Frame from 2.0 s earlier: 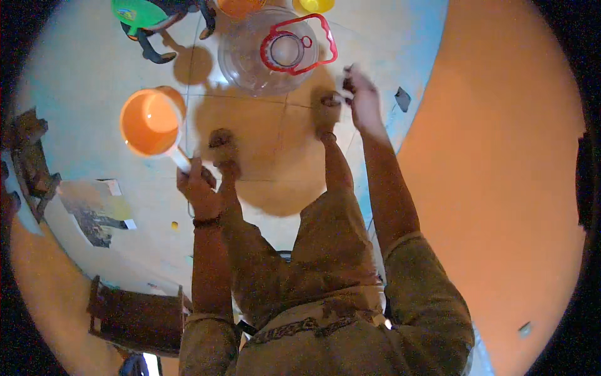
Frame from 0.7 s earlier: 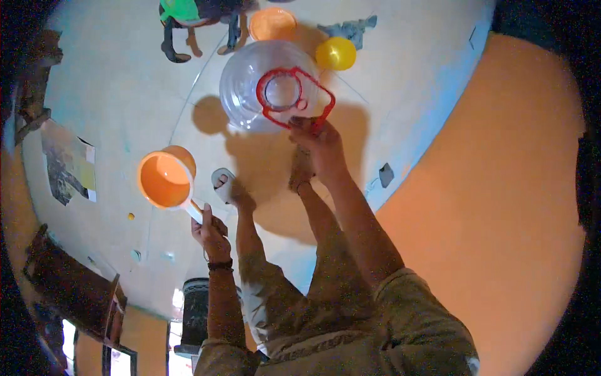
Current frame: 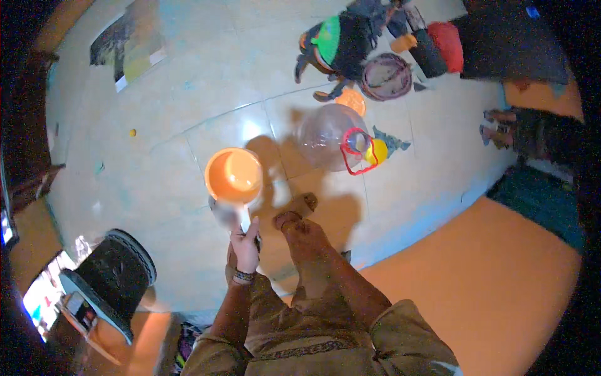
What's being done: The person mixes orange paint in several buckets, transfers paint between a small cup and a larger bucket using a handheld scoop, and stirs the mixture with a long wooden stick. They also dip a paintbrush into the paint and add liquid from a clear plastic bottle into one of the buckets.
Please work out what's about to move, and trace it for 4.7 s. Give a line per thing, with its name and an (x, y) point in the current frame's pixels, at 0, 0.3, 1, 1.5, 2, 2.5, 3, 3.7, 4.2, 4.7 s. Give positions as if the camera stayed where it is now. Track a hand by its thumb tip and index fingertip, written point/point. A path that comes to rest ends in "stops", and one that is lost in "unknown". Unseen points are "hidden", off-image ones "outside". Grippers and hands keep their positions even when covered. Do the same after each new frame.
orange plastic scoop with white handle: (234, 177) (227, 184) (118, 269) (72, 297) (62, 312) (55, 313) (58, 321) (74, 320) (76, 322) (81, 311)
left hand: (255, 217)/(254, 218) (235, 228)/(244, 226) (149, 283)/(156, 276) (94, 300)/(100, 294) (72, 305)/(77, 299) (59, 303)/(65, 301) (53, 304)/(59, 309) (89, 296)/(96, 295) (94, 288)/(100, 288) (92, 292)/(99, 290)
right hand: (291, 230)/(291, 225) (276, 222)/(275, 218) (171, 273)/(173, 268) (113, 289)/(116, 287) (71, 300)/(77, 300) (60, 298)/(64, 300) (52, 297)/(57, 298) (66, 300)/(69, 299) (68, 303)/(72, 302) (74, 292)/(73, 290)

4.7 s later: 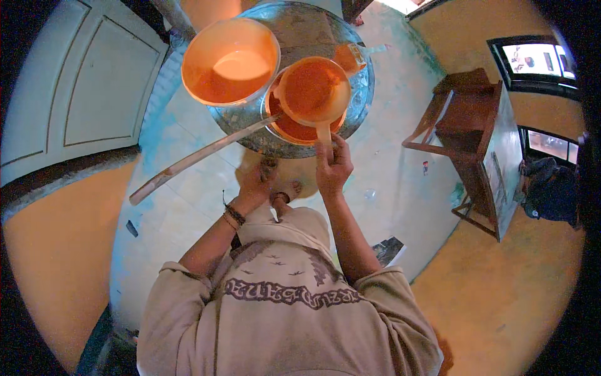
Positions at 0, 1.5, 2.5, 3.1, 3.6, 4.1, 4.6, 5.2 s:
left hand: (277, 171)/(270, 164) (315, 182)/(312, 178) (448, 39)/(440, 28) outside unknown
right hand: (323, 140)/(331, 133) (352, 147)/(360, 139) (468, 34)/(457, 20) outside unknown

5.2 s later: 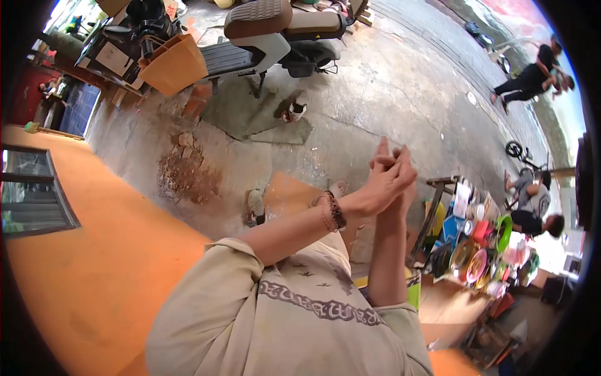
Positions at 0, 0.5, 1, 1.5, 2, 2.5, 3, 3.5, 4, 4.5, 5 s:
clear plastic water cup with blue film lid: hidden hidden (467, 224) (467, 224) (467, 224) (467, 224) (467, 224) (467, 224) (467, 224) (467, 224) (463, 201)
left hand: (416, 174)/(405, 151) (417, 82)/(418, 95) (426, 98)/(422, 115) (417, 143)/(411, 162) (339, 302)/(343, 297) (336, 343)/(338, 328) (350, 356)/(345, 343) outside/(304, 365) (315, 366)/(314, 355) (443, 242)/(448, 231) (466, 207)/(474, 201)
right hand: (404, 149)/(387, 150) (432, 91)/(415, 89) (427, 115)/(412, 110) (421, 157)/(410, 149) (351, 303)/(351, 286) (342, 334)/(341, 320) (343, 346)/(346, 332) (299, 364)/(300, 356) (315, 365)/(321, 356) (316, 326)/(312, 324) (311, 332)/(309, 332)

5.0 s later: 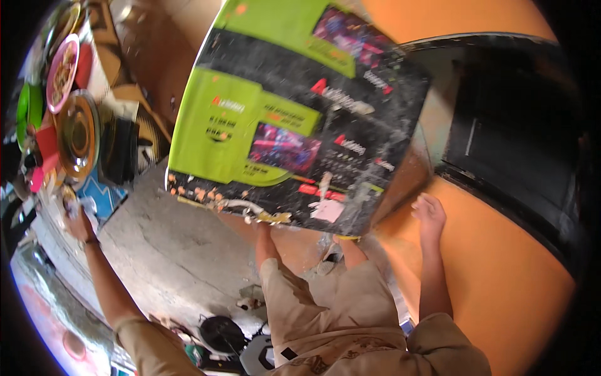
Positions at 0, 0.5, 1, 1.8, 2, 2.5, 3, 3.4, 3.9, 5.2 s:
clear plastic water cup with blue film lid: (83, 207) (535, 198) hidden hidden hidden hidden hidden hidden hidden hidden
left hand: (79, 201)/(67, 205) (500, 193)/(505, 165) unknown
right hand: (421, 198)/(422, 193) (534, 191)/(541, 181) unknown

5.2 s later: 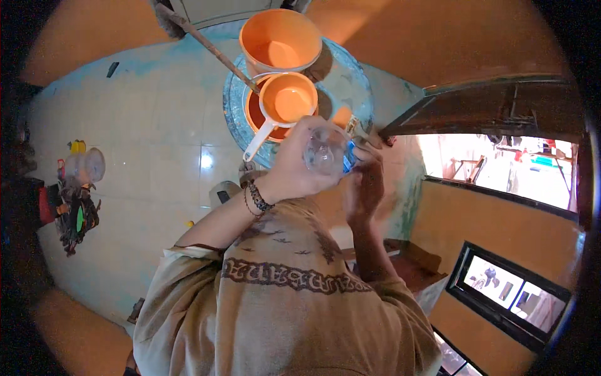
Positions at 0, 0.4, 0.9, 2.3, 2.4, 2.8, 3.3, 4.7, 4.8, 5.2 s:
orange plastic scoop with white handle: (287, 99) (287, 99) (291, 102) (294, 102) (294, 101) (293, 101) (294, 99) (361, 62) (359, 61) (345, 73)
clear plastic water cup with blue film lid: (328, 151) (342, 150) (341, 110) (333, 81) (334, 81) (329, 88) (325, 71) (437, 117) (436, 118) (429, 120)
left hand: (340, 159)/(331, 125) (335, 175)/(331, 124) (265, 149)/(262, 152) (262, 147)/(257, 156) (260, 147)/(256, 156) (259, 145)/(255, 155) (260, 143)/(258, 152) (341, 82)/(337, 88) (337, 83)/(334, 88) (319, 82)/(313, 89)
right hand: (350, 163)/(355, 153) (330, 163)/(355, 131) (341, 121)/(353, 90) (342, 92)/(336, 61) (345, 90)/(339, 60) (342, 92)/(325, 66) (330, 82)/(312, 68) (435, 123)/(451, 106) (433, 128)/(449, 111) (426, 127)/(443, 110)

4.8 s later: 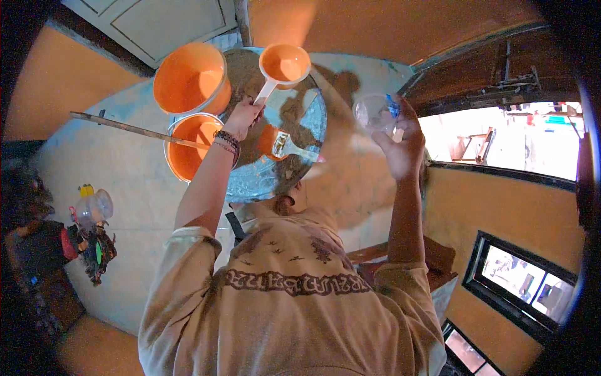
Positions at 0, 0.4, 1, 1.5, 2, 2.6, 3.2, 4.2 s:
orange plastic scoop with white handle: (285, 65) (286, 78) (284, 83) stops
clear plastic water cup with blue film lid: (375, 113) (367, 116) (350, 114) (306, 130) (323, 177) (397, 172) hidden hidden
left hand: (263, 98)/(262, 105) (258, 98)/(255, 107) (273, 94)/(253, 102) (318, 152)/(299, 111) (320, 200)/(318, 172) (378, 183)/(365, 169) (374, 158)/(370, 161) (285, 183)/(272, 180)
right hand: (373, 128)/(394, 96) (367, 127)/(385, 97) (349, 125)/(365, 95) (294, 145)/(317, 105) (317, 192)/(323, 154) (397, 170)/(397, 166) (379, 144)/(373, 138) (305, 138)/(305, 134)

